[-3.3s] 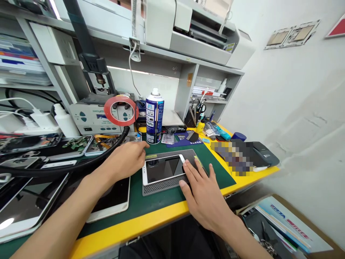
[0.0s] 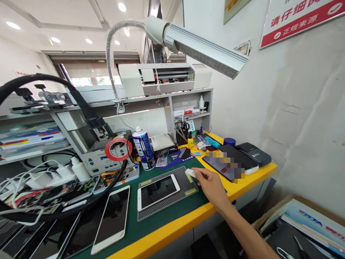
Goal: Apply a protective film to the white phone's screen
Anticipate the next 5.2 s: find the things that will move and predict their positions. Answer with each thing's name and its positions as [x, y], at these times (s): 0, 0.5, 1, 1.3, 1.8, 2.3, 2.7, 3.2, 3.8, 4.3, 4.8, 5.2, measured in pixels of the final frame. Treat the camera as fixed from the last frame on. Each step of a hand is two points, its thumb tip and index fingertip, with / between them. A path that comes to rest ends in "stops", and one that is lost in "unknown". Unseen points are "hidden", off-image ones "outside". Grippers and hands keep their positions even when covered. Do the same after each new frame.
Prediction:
clear screen protector film: [162, 141] [162, 141] [162, 141] [162, 141] [162, 141] [162, 141] [163, 141] [178, 133] [159, 141] [157, 144] [156, 162] [156, 178]
small white wiping cloth: [190, 173] [185, 155] stops
right hand: [195, 169]/[190, 170] [189, 141]/[190, 141] [185, 134]/[181, 142] [186, 140]/[183, 141] [177, 151]/[175, 148] [176, 152]/[175, 146] [177, 151]/[175, 144] [184, 136]/[183, 127] [180, 140]/[176, 138] [178, 142]/[173, 140] [174, 149]/[169, 150] [169, 160]/[165, 163]

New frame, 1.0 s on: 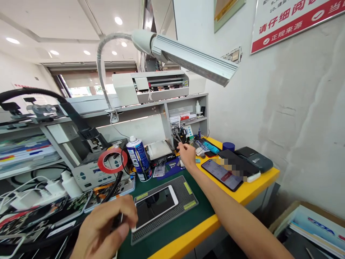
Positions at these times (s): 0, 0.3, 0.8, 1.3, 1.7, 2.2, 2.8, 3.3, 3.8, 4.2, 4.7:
clear screen protector film: [158, 149] [158, 149] [158, 149] [158, 149] [160, 149] [174, 141] [154, 151] [153, 154] [152, 174] [152, 191] [151, 198]
right hand: [181, 141]/[178, 149] [183, 147]/[180, 149] [175, 159]/[173, 156] [174, 160]/[173, 154] [175, 159]/[173, 152] [181, 144]/[179, 134] [176, 149]/[171, 146] [174, 151]/[169, 149] [170, 160]/[165, 160] [166, 171]/[161, 174] [163, 176]/[160, 178]

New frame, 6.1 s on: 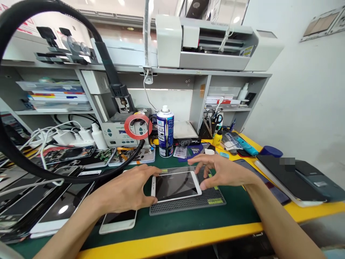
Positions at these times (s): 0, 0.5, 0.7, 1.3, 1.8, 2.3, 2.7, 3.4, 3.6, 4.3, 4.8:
left hand: [155, 198]/[162, 172] [155, 200]/[161, 173] [156, 200]/[161, 173] [142, 182]/[151, 179] [143, 189]/[155, 187] [142, 191]/[155, 189] [142, 191]/[156, 189] [143, 191]/[156, 189] [143, 190]/[157, 189] [141, 191]/[156, 190] [140, 192]/[156, 190]
right hand: [202, 190]/[188, 163] [197, 192]/[186, 172] [197, 192]/[188, 177] [197, 193]/[188, 178] [195, 191]/[187, 177] [195, 190]/[187, 175] [194, 189]/[186, 174] [193, 190]/[186, 176] stops

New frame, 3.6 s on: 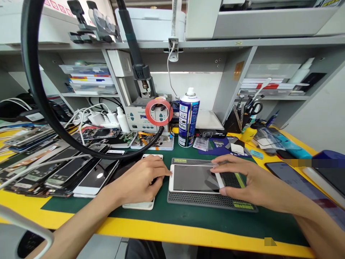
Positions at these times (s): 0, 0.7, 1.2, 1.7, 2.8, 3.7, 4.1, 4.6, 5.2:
left hand: [162, 177]/[176, 178] [160, 177]/[174, 178] [159, 177]/[175, 178] [159, 178]/[175, 178] [159, 177]/[175, 178] [161, 176]/[177, 176] [161, 172]/[180, 176] [163, 168]/[184, 176] [174, 167]/[193, 175]
right hand: [220, 189]/[211, 172] [220, 190]/[210, 173] [220, 190]/[209, 172] [220, 191]/[209, 173] [220, 190]/[209, 170] [220, 191]/[210, 171] [221, 193]/[209, 171] [224, 195]/[210, 171] [225, 195]/[211, 171]

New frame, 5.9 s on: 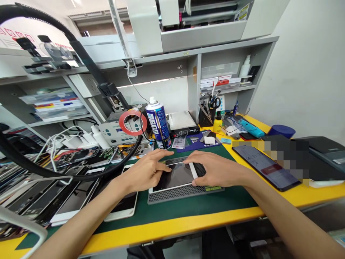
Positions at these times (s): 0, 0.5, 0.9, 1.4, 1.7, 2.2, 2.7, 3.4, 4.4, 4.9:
left hand: [157, 169]/[173, 173] [162, 169]/[176, 173] [162, 170]/[177, 172] [160, 168]/[177, 172] [160, 169]/[179, 173] [164, 169]/[181, 173] [168, 169]/[185, 172] [172, 170]/[189, 171] [175, 171]/[193, 172] [175, 171]/[193, 170]
right hand: [193, 184]/[182, 164] [194, 185]/[182, 164] [194, 184]/[183, 163] [197, 184]/[183, 163] [202, 171]/[184, 160] [199, 164]/[183, 160] stops

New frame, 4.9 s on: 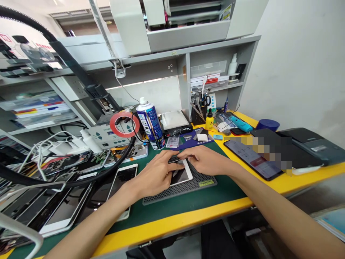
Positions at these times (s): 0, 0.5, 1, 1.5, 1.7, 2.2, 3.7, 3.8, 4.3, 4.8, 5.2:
clear screen protector film: [176, 173] [175, 174] [173, 173] [172, 172] [170, 173] [168, 174] [169, 174] [169, 174] [173, 172] [175, 173] [177, 171]
left hand: [169, 170]/[186, 168] [166, 172]/[185, 169] [160, 174]/[181, 172] [151, 179]/[175, 175] [144, 181]/[168, 175] [130, 192]/[155, 183] [142, 190]/[163, 182] [145, 188]/[165, 182] [156, 183]/[175, 179] [165, 182]/[182, 176] [170, 181]/[188, 174]
right hand: [191, 160]/[175, 158] [186, 159]/[176, 160] [183, 160]/[176, 158] [184, 160]/[175, 159] [184, 161]/[176, 159] [184, 161]/[176, 160] [184, 161]/[177, 162] stops

